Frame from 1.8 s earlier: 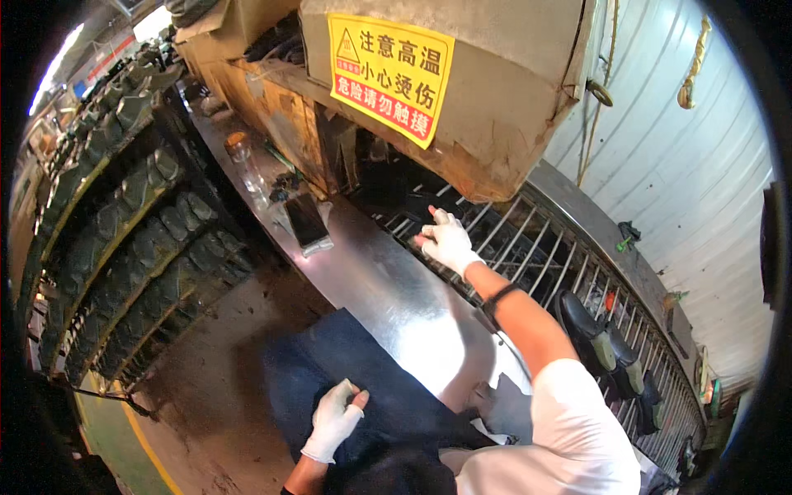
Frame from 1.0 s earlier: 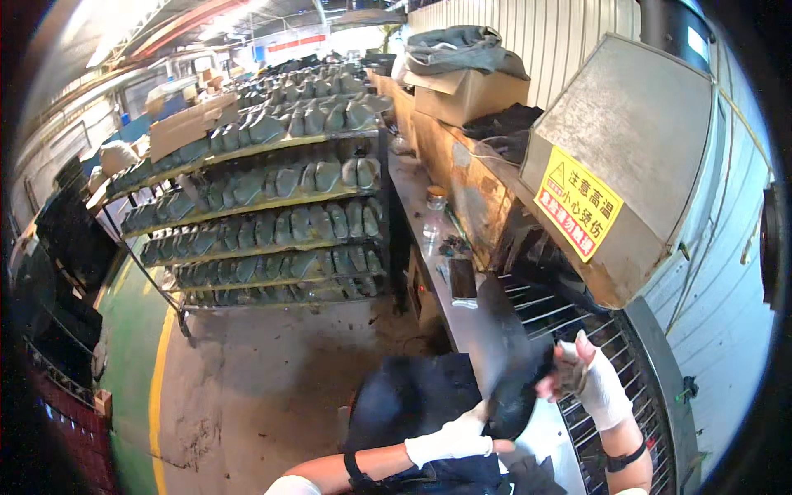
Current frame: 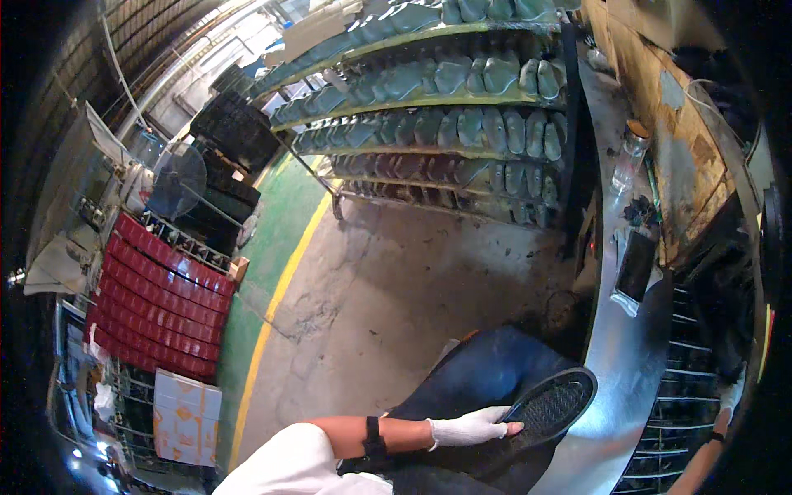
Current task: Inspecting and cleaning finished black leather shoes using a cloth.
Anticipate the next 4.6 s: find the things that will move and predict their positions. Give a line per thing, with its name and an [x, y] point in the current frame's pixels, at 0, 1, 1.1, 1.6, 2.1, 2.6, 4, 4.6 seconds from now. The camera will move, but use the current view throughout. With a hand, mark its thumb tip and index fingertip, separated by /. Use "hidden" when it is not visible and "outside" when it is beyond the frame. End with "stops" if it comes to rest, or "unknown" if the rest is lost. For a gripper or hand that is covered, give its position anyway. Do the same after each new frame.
black rubber shoe sole: [544, 411] [520, 421] [519, 419] [538, 413] [535, 421] [519, 431] [502, 396] [505, 390]
black leather shoe upper on green last: hidden [712, 385] [715, 379] [718, 376] [723, 382] [676, 432] [548, 452] [493, 440]
left hand: [524, 425]/[527, 426] [503, 423]/[510, 417] [502, 422]/[507, 416] [512, 429]/[509, 424] [516, 429]/[524, 424] [507, 428]/[516, 422] [522, 332]/[548, 316] [494, 352]/[560, 369]

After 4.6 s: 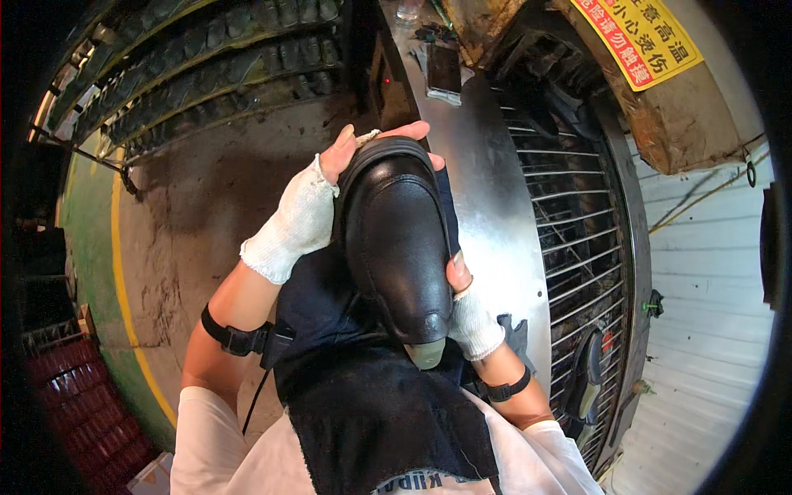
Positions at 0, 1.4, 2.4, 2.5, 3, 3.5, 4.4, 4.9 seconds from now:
black rubber shoe sole: [377, 151] [453, 186] [403, 228] [398, 219] [391, 251] [379, 252] [387, 195] [385, 235]
black leather shoe upper on green last: [398, 247] [416, 275] [458, 272] [444, 246] hidden hidden [390, 178] [384, 196]
left hand: [341, 112]/[418, 126] [414, 284]/[411, 171] [415, 296]/[385, 210] [421, 298]/[373, 209] [357, 290]/[397, 283] [379, 216]/[375, 169] [382, 210]/[376, 172] [371, 261]/[377, 172]
right hand: [455, 250]/[403, 255] [475, 239]/[506, 152] [487, 267]/[479, 245] [469, 270]/[481, 235] [424, 222]/[430, 177] [404, 201]/[405, 182] [396, 208]/[407, 174] [397, 242]/[395, 177]

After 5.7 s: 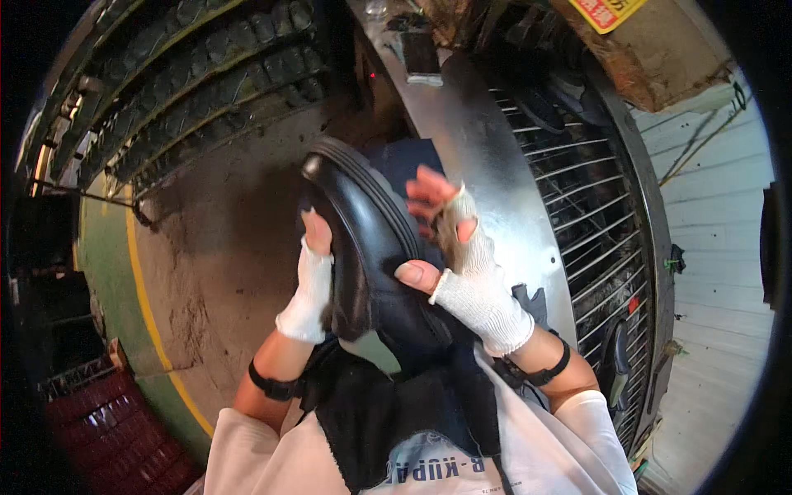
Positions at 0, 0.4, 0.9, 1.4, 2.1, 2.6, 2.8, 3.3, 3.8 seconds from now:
black rubber shoe sole: [386, 204] [359, 147] [359, 302] [575, 263] hidden hidden hidden hidden hidden
black leather shoe upper on green last: [369, 260] [366, 244] [385, 277] [603, 267] hidden hidden hidden hidden hidden
black rubber shoe sole: [540, 109] [540, 109] [540, 109] [540, 109] [540, 109] [559, 220] [555, 244] [419, 216] [423, 210]
black leather shoe upper on green last: [577, 97] [577, 97] [577, 97] [577, 97] [577, 97] [577, 97] [577, 97] [554, 71] [588, 133]
left hand: [299, 206]/[372, 188] [341, 248]/[302, 188] [383, 232]/[347, 175] [400, 222]/[404, 241] [424, 248]/[420, 256] [443, 242]/[443, 215] [501, 264]/[521, 191] [412, 232]/[407, 235] [420, 228]/[407, 231]
right hand: [396, 266]/[423, 176] [399, 271]/[413, 192] [422, 278]/[400, 247] [602, 279]/[608, 256] [538, 140]/[545, 114] [551, 235]/[566, 234] [569, 174]/[557, 203] [565, 93]/[584, 77] [589, 166]/[584, 157]

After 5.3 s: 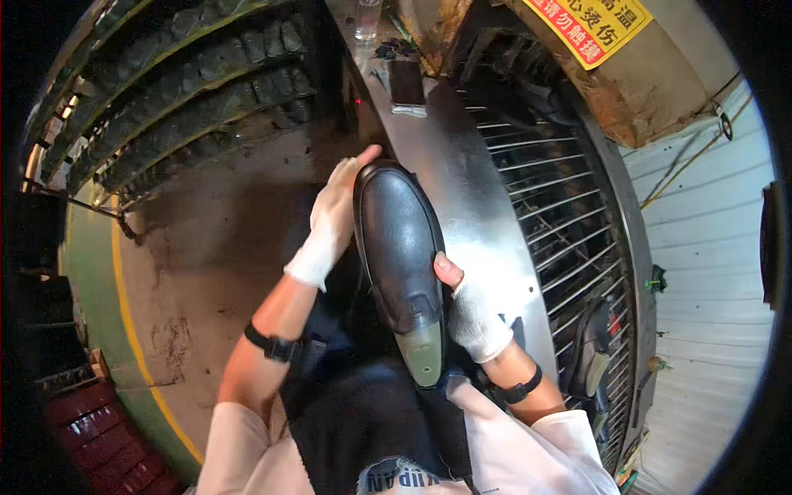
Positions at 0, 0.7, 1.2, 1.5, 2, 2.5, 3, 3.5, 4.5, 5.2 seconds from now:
black rubber shoe sole: [359, 235] [317, 174] [325, 174] [336, 186] [311, 239] [403, 210] [297, 178] [359, 250] [366, 257] [362, 178]
black leather shoe upper on green last: [401, 260] [359, 264] [355, 258] [344, 270] [301, 310] [381, 282] [332, 232] [388, 260] hidden [359, 163]
left hand: [372, 176]/[382, 168] [292, 146]/[357, 133] [298, 151]/[369, 142] [307, 222]/[358, 166] [245, 308]/[268, 194] [353, 276]/[355, 190] [393, 205]/[333, 136] [425, 315]/[354, 226] [368, 254]/[358, 199] [368, 229]/[357, 197]
right hand: [437, 251]/[398, 259] [415, 244]/[371, 255] [416, 243]/[372, 257] [422, 259]/[376, 264] [373, 290]/[392, 272] [447, 230]/[447, 184] [398, 328]/[453, 212] [436, 299]/[447, 255] [393, 237]/[391, 210] [381, 232]/[386, 199]

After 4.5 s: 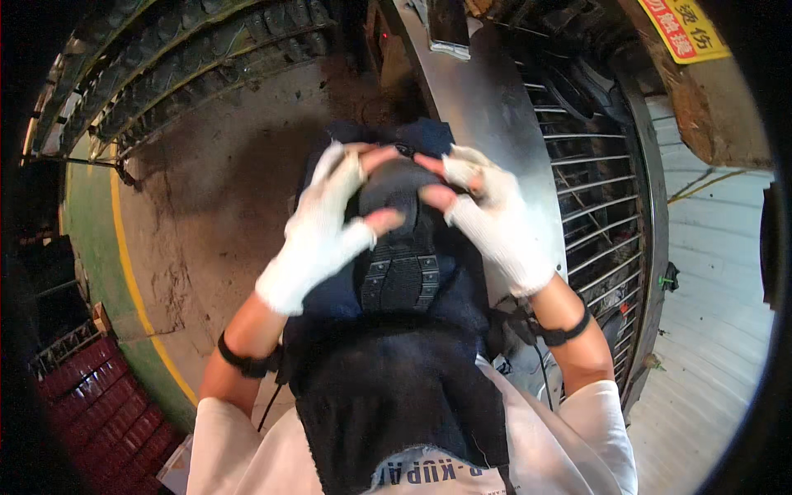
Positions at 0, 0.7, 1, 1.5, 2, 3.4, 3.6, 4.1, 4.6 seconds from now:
black rubber shoe sole: [401, 241] [404, 190] [399, 171] [413, 274] [406, 226] [559, 259] [583, 297] hidden hidden
black leather shoe upper on green last: hidden [398, 136] [392, 115] [412, 199] [382, 318] [618, 308] [613, 315] [629, 342] [629, 342]
black rubber shoe sole: [572, 97] [572, 97] [572, 97] [572, 97] [572, 97] [572, 97] [572, 97] [572, 97] [570, 223]
left hand: [394, 221]/[386, 151] [396, 191]/[384, 149] [393, 186]/[377, 140] [401, 318]/[382, 154] [308, 188]/[366, 186] [427, 218]/[432, 229] [417, 237]/[401, 235] [424, 230]/[404, 235] [449, 235]/[449, 209]
right hand: [426, 204]/[426, 168] [411, 195]/[419, 154] [408, 174]/[418, 139] [491, 233]/[455, 235] [419, 293]/[413, 253] [586, 280]/[576, 261] [593, 314]/[618, 307] [529, 114]/[540, 113] [566, 233]/[567, 227]

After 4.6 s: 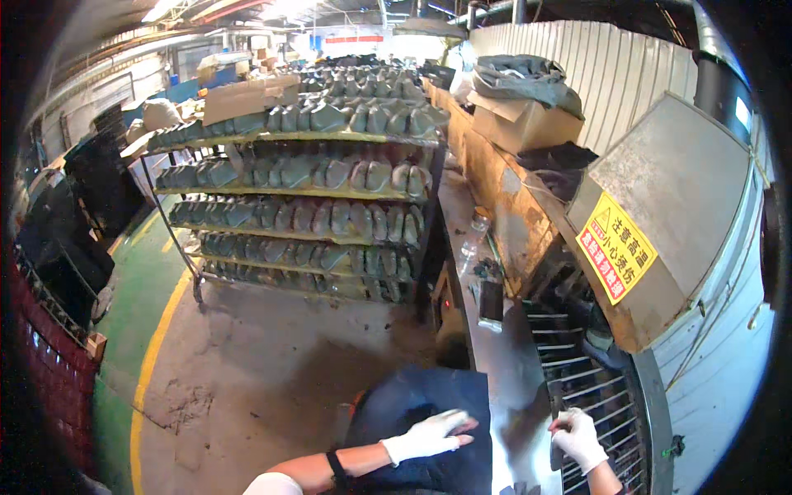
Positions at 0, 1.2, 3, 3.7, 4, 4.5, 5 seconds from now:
black rubber shoe sole: [556, 427] [454, 416] [444, 424] [447, 405] [445, 391] [442, 366] [461, 372]
black leather shoe upper on green last: [603, 346] [603, 346] [552, 423] [477, 424] [493, 421] [449, 425] [452, 426]
left hand: [471, 438]/[473, 424] [457, 409]/[455, 410] [433, 406]/[428, 385] [460, 383]/[463, 370] [449, 352]/[459, 345] [431, 344]/[464, 347] [436, 378]/[456, 358]
right hand: [554, 435]/[554, 431] [520, 395]/[521, 381] [565, 431]/[556, 427] [498, 426]/[468, 429] [520, 416]/[483, 417] [485, 416]/[446, 417] [485, 421]/[446, 421]

